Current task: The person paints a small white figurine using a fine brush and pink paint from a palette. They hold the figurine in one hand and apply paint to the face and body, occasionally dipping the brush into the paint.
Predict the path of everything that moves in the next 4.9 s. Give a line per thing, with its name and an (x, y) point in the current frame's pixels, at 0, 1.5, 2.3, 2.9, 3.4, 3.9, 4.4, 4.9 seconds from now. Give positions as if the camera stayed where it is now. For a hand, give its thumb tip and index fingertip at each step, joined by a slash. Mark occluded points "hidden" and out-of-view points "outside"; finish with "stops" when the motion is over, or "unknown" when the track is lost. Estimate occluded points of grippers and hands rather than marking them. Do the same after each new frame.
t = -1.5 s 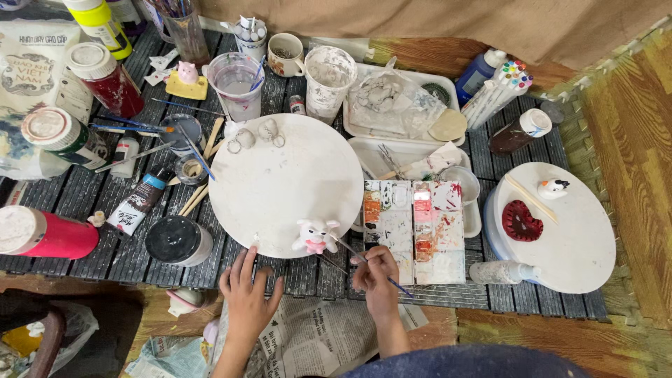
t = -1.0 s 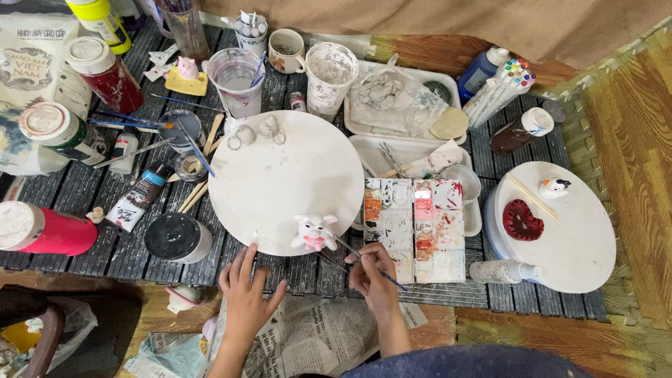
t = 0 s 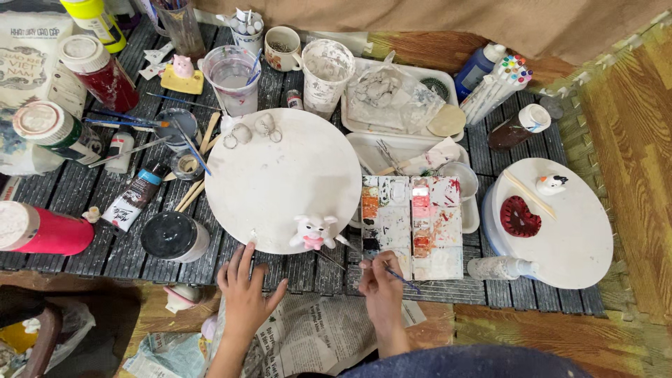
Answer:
fine paintbrush with blue handle: (378, 264) (376, 256) (378, 256) (381, 258) (366, 282) (357, 280) (341, 281) (350, 283)
right hand: (380, 261)/(377, 262) (377, 253)/(375, 256) (378, 250)/(376, 253) (383, 256)/(379, 257) (367, 281)/(364, 272) (358, 280)/(356, 268) (340, 275)/(342, 271) (348, 282)/(351, 274)

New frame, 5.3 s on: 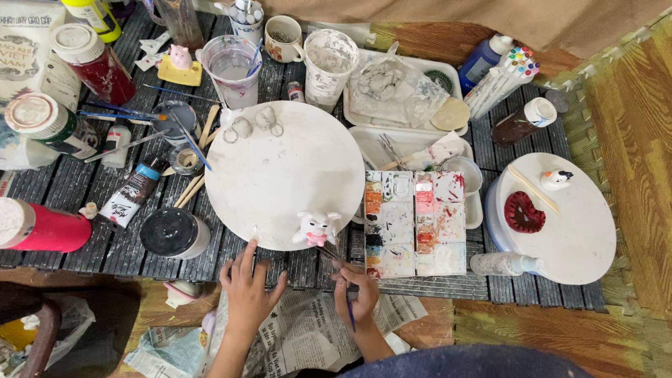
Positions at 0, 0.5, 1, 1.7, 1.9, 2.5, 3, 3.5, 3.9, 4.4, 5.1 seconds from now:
fine paintbrush with blue handle: (344, 279) (347, 281) (363, 282) (452, 287) (510, 296) (501, 293) (501, 292) (384, 254) (372, 243) (374, 246) (379, 246)
left hand: (283, 274)/(266, 266) (283, 273)/(267, 266) (280, 274)/(266, 266) (278, 272)/(264, 262) (276, 275)/(262, 264) (327, 294)/(325, 277) (316, 294)/(311, 275) (289, 276)/(272, 252) stops
right hand: (342, 277)/(345, 272) (343, 276)/(347, 270) (360, 280)/(364, 272) (442, 274)/(443, 270) (503, 284)/(496, 284) (492, 284)/(482, 282) (490, 283)/(483, 280) (383, 252)/(378, 249) (373, 242)/(368, 239) (376, 243)/(369, 241) (381, 244)/(375, 241)

